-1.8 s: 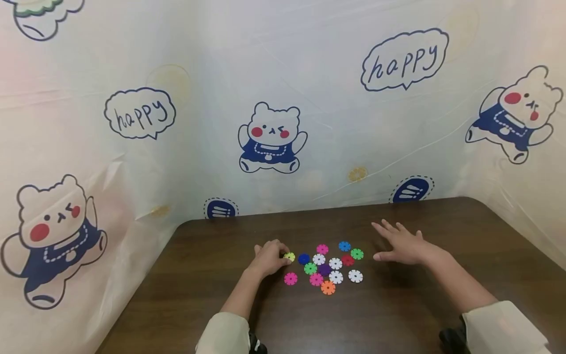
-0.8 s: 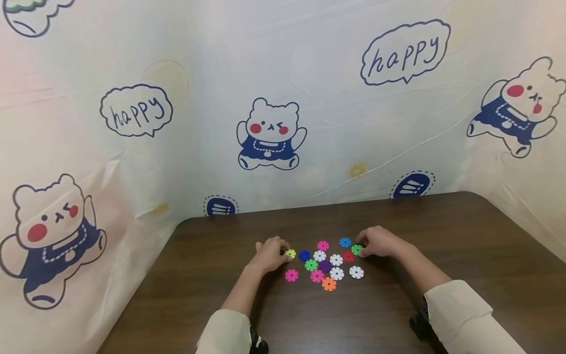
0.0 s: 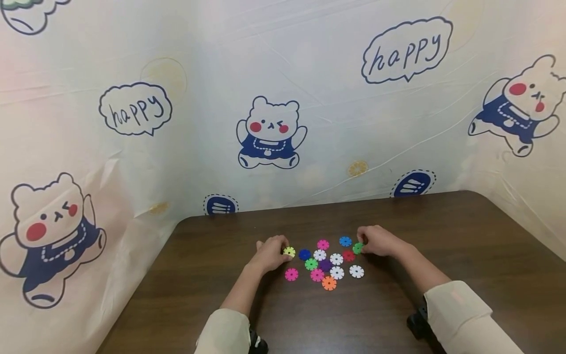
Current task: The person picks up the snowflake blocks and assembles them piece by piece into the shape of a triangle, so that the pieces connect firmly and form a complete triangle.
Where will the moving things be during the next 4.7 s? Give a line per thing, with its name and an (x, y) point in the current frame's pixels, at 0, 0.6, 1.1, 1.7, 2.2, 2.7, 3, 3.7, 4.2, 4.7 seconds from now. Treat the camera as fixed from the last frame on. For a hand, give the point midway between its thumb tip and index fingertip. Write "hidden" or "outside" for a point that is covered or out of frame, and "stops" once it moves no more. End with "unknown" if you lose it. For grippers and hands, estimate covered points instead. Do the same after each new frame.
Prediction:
yellow snowflake block: (289, 252) (299, 249) (313, 243) (318, 243) (317, 244) (318, 245) (319, 246) stops
green snowflake block: (358, 248) (345, 244) (332, 238) (330, 241) (330, 241) (330, 243) (330, 244) (332, 244) (330, 245) (329, 247)
left hand: (282, 254) (288, 248) (302, 242) (306, 243) (305, 244) (306, 244) (307, 247) stops
right hand: (354, 249) (343, 245) (329, 239) (328, 243) (327, 243) (328, 244) (328, 245) (329, 244) (326, 245) (326, 247)

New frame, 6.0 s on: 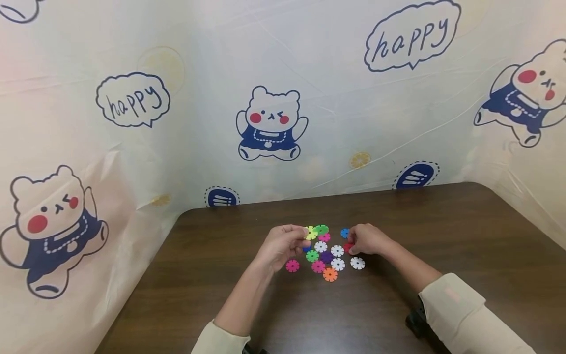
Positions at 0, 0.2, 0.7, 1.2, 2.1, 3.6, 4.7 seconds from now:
red snowflake block: (349, 247) (349, 247) (352, 245) (344, 232) (335, 236) (331, 234) (331, 232)
gray-white snowflake block: (357, 263) (357, 263) (357, 263) (357, 263) (357, 263) (357, 263) (352, 247)
right hand: (342, 250) (341, 249) (344, 244) (338, 233) (329, 237) (342, 254) (346, 246)

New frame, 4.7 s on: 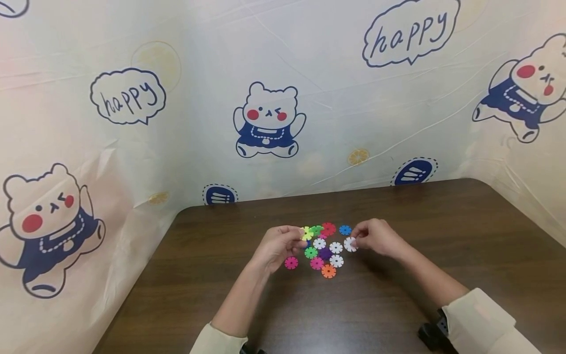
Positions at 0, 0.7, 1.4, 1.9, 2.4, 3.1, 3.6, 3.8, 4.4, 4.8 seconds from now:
gray-white snowflake block: (350, 244) (342, 228) (339, 232) (338, 235) stops
right hand: (345, 243) (338, 227) (335, 231) (333, 234) stops

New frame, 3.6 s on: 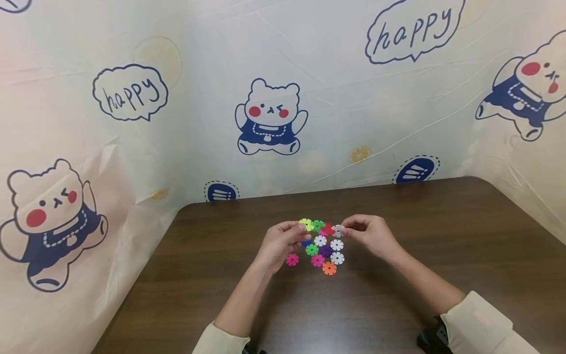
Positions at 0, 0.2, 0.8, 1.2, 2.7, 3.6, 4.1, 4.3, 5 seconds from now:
green snowflake block: (317, 226) (316, 226) (315, 226) (316, 229) (299, 236) (299, 235) (303, 235) (306, 239) (313, 248)
red snowflake block: (327, 229) (325, 230) (324, 231) (326, 232) (311, 233) (309, 228) hidden hidden hidden
gray-white snowflake block: (338, 231) (337, 233) (334, 236) (337, 233) (320, 233) (319, 225) (320, 225) (316, 222) (317, 228)
white snowflake block: (337, 245) (337, 245) (337, 245) (337, 245) (336, 245) (335, 229) (333, 226) stops
left hand: (296, 225) (297, 224) (298, 225) (294, 222) (310, 236) (309, 229) stops
right hand: (334, 231) (331, 234) (330, 237) (332, 233) (330, 246) (331, 230) (329, 227) stops

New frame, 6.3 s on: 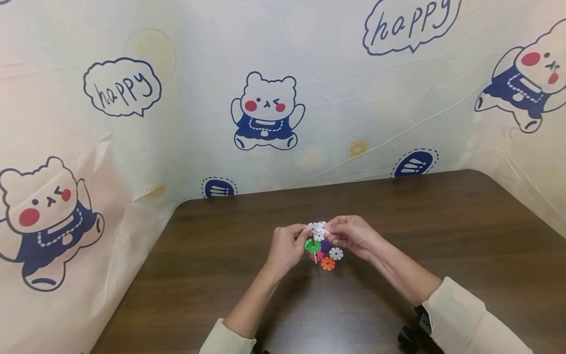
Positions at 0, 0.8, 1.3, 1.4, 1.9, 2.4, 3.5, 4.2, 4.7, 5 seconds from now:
gray-white snowflake block: (313, 228) (306, 217) stops
white snowflake block: (321, 228) (317, 213) stops
gray-white snowflake block: (336, 253) (336, 253) (334, 253) (337, 253) (335, 222) (333, 214) (328, 214) stops
left hand: (304, 231) (298, 220) stops
right hand: (318, 230) (326, 247) (330, 255) (331, 254) (331, 223) (329, 212) (324, 213) (331, 209) (337, 221) (340, 222)

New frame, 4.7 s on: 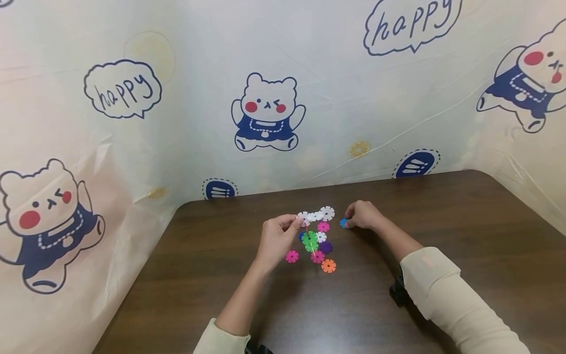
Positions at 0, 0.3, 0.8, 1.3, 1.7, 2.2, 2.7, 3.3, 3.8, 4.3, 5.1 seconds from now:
yellow snowflake block: (312, 249) (311, 249) (312, 250) (311, 250) (308, 249) (309, 249) (309, 250) (304, 248) (305, 249) (300, 251) (293, 254)
green snowflake block: (310, 239) (309, 238) (309, 239) (308, 239) (305, 239) (306, 239) (306, 240) (303, 237) (303, 239) (300, 241) (294, 244)
white snowflake block: (315, 216) (315, 217) (315, 217) (314, 218) (311, 217) (312, 218) (313, 219) (312, 219) (312, 222) (302, 229) (294, 224)
gray-white snowflake block: (326, 213) (327, 213) (326, 214) (325, 214) (322, 214) (323, 215) (325, 216) (324, 218) (323, 220) (312, 225) (304, 218)
light blue snowflake block: (344, 223) (347, 226) (346, 228) (347, 229) (347, 226) (344, 215) (339, 213) (334, 218) (333, 219) (324, 222) (316, 215)
left hand: (297, 222) (297, 223) (297, 223) (295, 223) (292, 223) (293, 224) (294, 224) (296, 225) (294, 225) (308, 227) (300, 222)
right hand: (338, 222) (341, 223) (340, 228) (340, 228) (341, 224) (337, 215) (334, 213) (330, 220) (327, 219) (318, 223) (319, 247)

